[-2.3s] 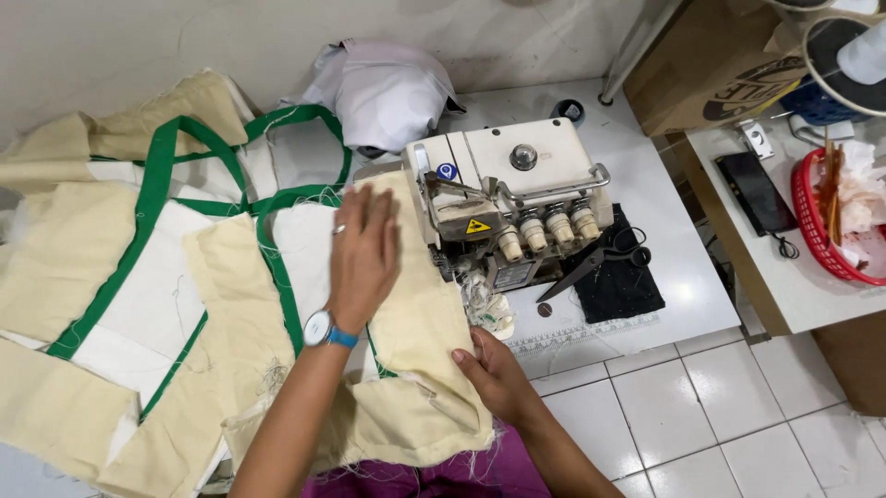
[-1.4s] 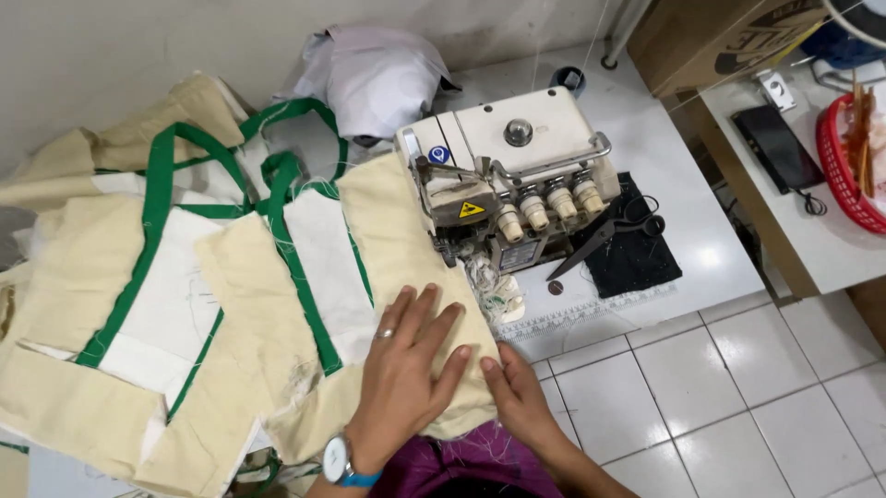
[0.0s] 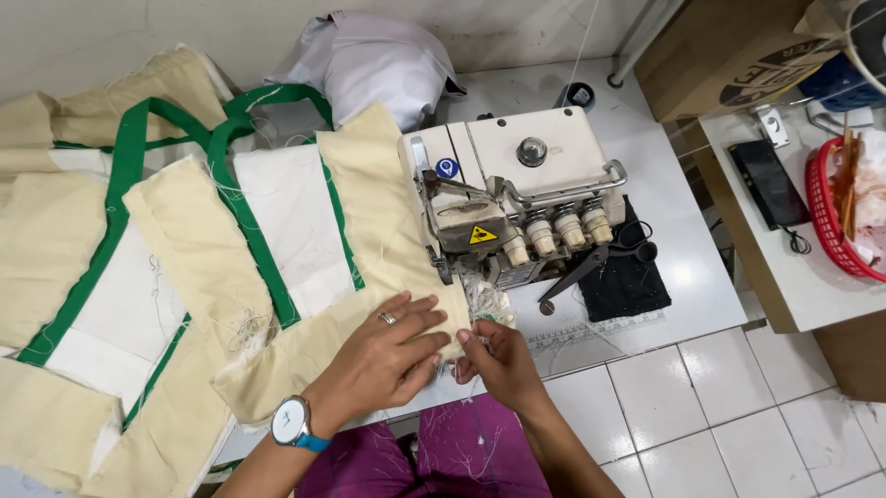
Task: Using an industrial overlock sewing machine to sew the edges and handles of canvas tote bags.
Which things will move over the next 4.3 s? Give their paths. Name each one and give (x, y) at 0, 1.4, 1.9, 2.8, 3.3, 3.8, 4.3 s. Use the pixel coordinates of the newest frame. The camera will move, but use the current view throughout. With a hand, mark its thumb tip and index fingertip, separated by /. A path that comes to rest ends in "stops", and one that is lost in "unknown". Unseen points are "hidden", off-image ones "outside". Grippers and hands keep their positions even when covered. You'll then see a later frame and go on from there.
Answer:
cream canvas tote bag with green handles: (302, 252) (286, 310) (294, 352) (342, 349) (370, 337) (357, 326) (320, 331)
left hand: (438, 355)/(449, 342) (395, 298)/(403, 262) (392, 306)/(412, 280) (416, 281)/(421, 252) (405, 226)/(404, 193) (310, 316)/(268, 285) (320, 382)/(323, 359)
right hand: (458, 336)/(460, 356) (477, 340)/(474, 338) (416, 398)/(405, 390) (455, 368)/(441, 353) (451, 357)/(442, 333) (444, 378)/(438, 350) (455, 400)/(462, 364)

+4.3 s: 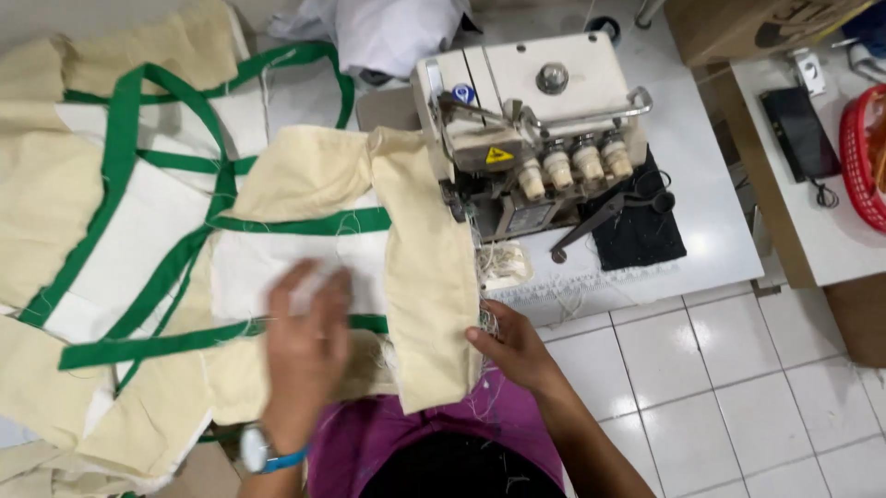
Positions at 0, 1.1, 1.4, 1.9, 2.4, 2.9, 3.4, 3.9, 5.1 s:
cream canvas tote bag with green handles: (332, 263) (336, 274) (340, 264) (336, 235) (308, 202) (302, 187) (295, 166) (267, 158) (364, 357)
left hand: (333, 299)/(336, 276) (464, 284)/(461, 262) (456, 276)/(456, 235) (447, 232)/(446, 196) (431, 175)/(428, 145) (464, 281)/(463, 273) (442, 238)/(453, 228) (422, 196)/(430, 170) (411, 238)/(426, 232)
right hand: (464, 331)/(472, 301) (467, 343)/(451, 332) (471, 329)/(457, 316) (471, 282)/(456, 282) (466, 263)/(454, 269) (471, 271)/(470, 283) (484, 257)/(472, 272) (538, 266)/(549, 250) (448, 336)/(431, 316)

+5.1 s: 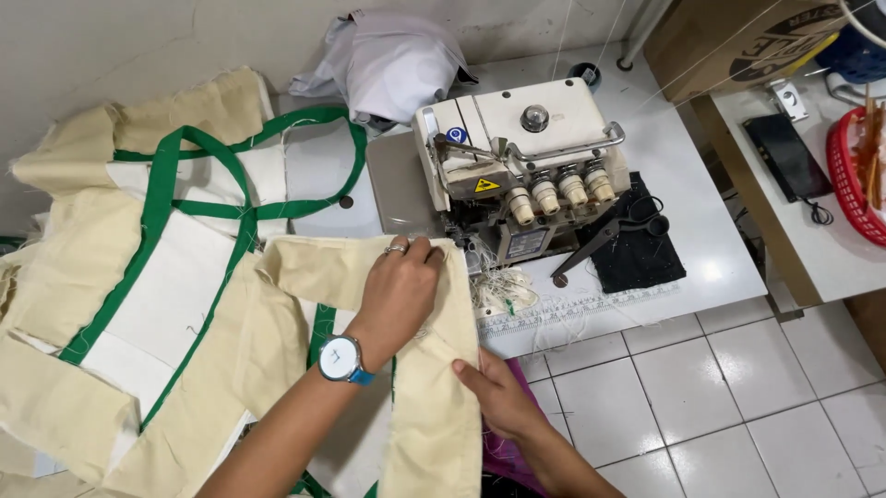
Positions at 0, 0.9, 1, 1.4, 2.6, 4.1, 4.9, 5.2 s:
cream canvas tote bag with green handles: (374, 387) (389, 383) (392, 380) (388, 363) (361, 296) (349, 224) (311, 204) (303, 221)
left hand: (416, 272)/(430, 266) (423, 270)/(444, 253) (442, 274)/(450, 255) (434, 259)/(441, 227) (461, 352)/(484, 363) (466, 284)/(444, 249) (444, 239)/(384, 173) (419, 241)/(367, 193)
right hand: (454, 365)/(438, 347) (471, 348)/(455, 339) (471, 349)/(456, 338) (472, 317)/(462, 325) (465, 351)/(456, 340) (459, 304)/(452, 317) (597, 263)/(584, 247) (596, 257)/(585, 247)

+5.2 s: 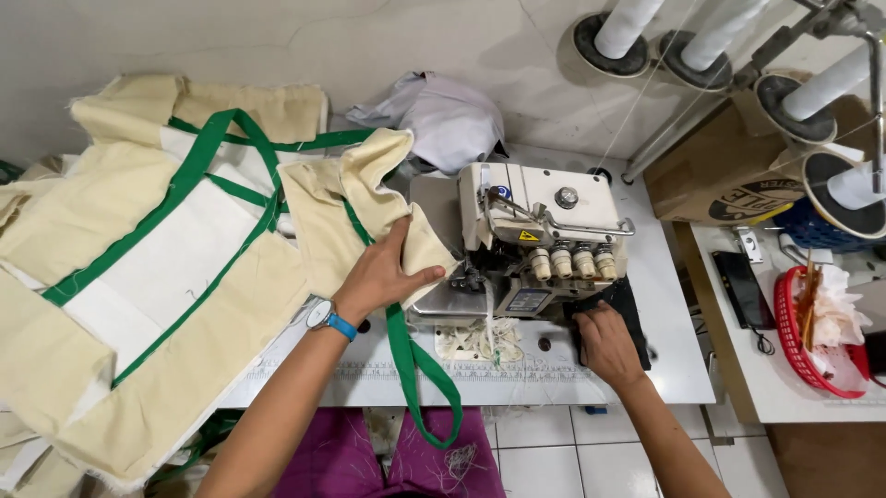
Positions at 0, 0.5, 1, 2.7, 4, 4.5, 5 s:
cream canvas tote bag with green handles: (350, 221) (349, 238) (361, 236) (298, 434) outside stops
cream canvas tote bag with green handles: (155, 277) (155, 277) (155, 277) (155, 277) (165, 280) (175, 282) (238, 312)
black scissors: (592, 315) (538, 338) (516, 334) (497, 337) hidden hidden (612, 315)
left hand: (450, 265)/(408, 215) (435, 276)/(400, 259) (412, 305)/(402, 304) outside (250, 302)/(243, 294) (314, 343)/(293, 318) (334, 321)/(338, 316)
right hand: (581, 326)/(574, 315) (505, 330)/(518, 326) (473, 317)/(485, 316) (496, 352)/(497, 330) unknown

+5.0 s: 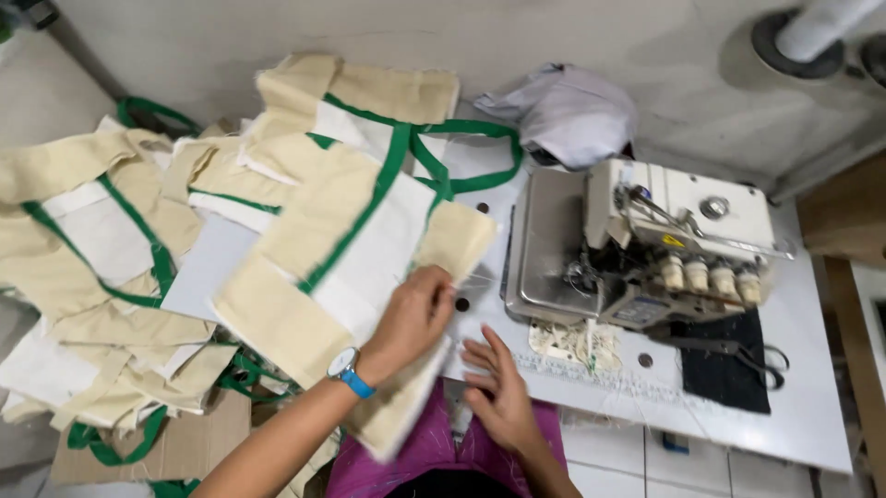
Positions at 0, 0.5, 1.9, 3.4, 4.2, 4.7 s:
cream canvas tote bag with green handles: (360, 270) (447, 313) (455, 326) (471, 250) (481, 225) (481, 238)
left hand: (445, 292)/(448, 288) (560, 309)/(573, 280) (578, 299)/(567, 280) (569, 233)/(571, 206) (570, 210)/(565, 213) (547, 347)/(572, 343)
right hand: (470, 379)/(484, 332) (530, 364)/(549, 323) (543, 375)/(561, 344) (566, 351)/(555, 335) (561, 352)/(557, 340) (592, 355)/(590, 344)

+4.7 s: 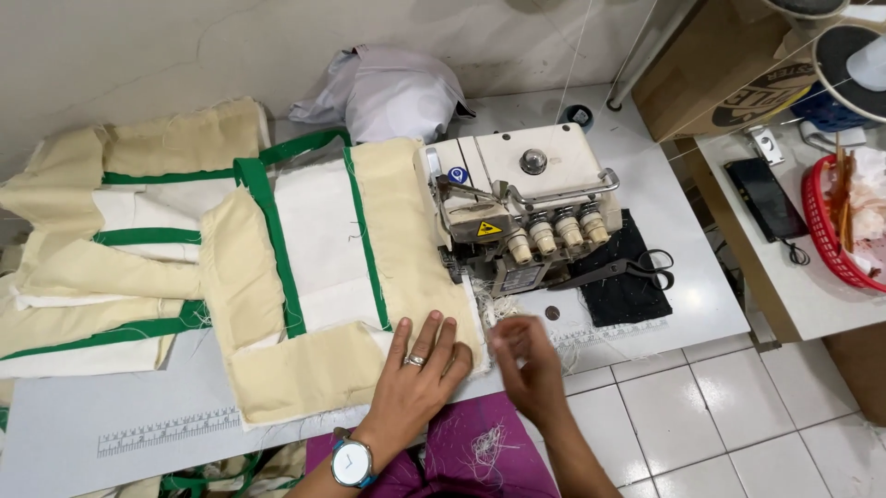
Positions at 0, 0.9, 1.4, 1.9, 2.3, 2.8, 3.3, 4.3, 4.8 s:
cream canvas tote bag with green handles: (332, 277) (340, 272) (332, 251) (309, 234) (301, 241) (308, 250) (329, 357) (347, 380) (338, 358)
left hand: (444, 359)/(462, 348) (451, 358)/(465, 348) (447, 337)/(458, 319) (433, 293)/(442, 272) (387, 260)/(397, 236) (257, 318)/(250, 320) (368, 399)/(365, 397) (424, 307)/(442, 280) (431, 300)/(436, 274)
right hand: (493, 344)/(487, 334) (486, 344)/(475, 347) (478, 316)/(466, 313) (488, 317)/(487, 301) (470, 352)/(478, 331) (409, 368)/(401, 340) (432, 363)/(422, 353) (459, 383)/(449, 363) (456, 367)/(446, 351)

